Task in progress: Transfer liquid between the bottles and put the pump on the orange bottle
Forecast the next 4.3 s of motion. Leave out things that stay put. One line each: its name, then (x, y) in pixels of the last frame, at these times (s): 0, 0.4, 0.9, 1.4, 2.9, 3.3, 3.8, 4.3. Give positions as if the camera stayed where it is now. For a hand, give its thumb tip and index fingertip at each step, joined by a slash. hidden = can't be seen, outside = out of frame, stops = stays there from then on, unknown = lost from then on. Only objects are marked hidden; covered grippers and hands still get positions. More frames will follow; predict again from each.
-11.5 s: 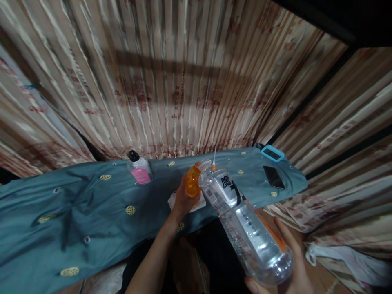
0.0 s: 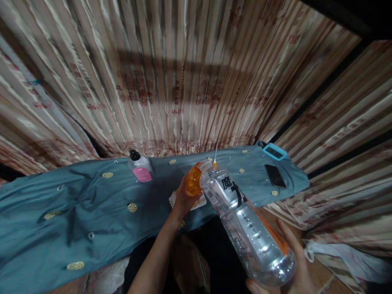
large clear plastic bottle: (248, 225) (245, 224) (243, 219) (243, 216) (247, 224) stops
right hand: (250, 263)/(280, 222) (244, 262)/(277, 223) (250, 254)/(267, 225) (254, 253)/(266, 222) (250, 264)/(277, 223) (247, 263)/(276, 224) stops

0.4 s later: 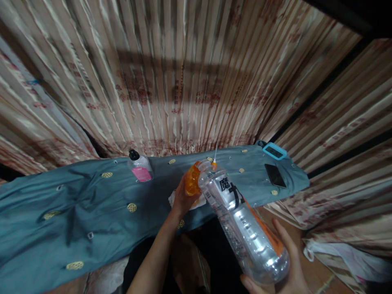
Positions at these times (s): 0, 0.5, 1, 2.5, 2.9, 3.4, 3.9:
large clear plastic bottle: (244, 224) (243, 218) (243, 216) (247, 224) stops
right hand: (244, 262)/(276, 222) (249, 254)/(266, 224) (253, 252)/(266, 221) (249, 264)/(277, 223) (247, 263)/(276, 223) stops

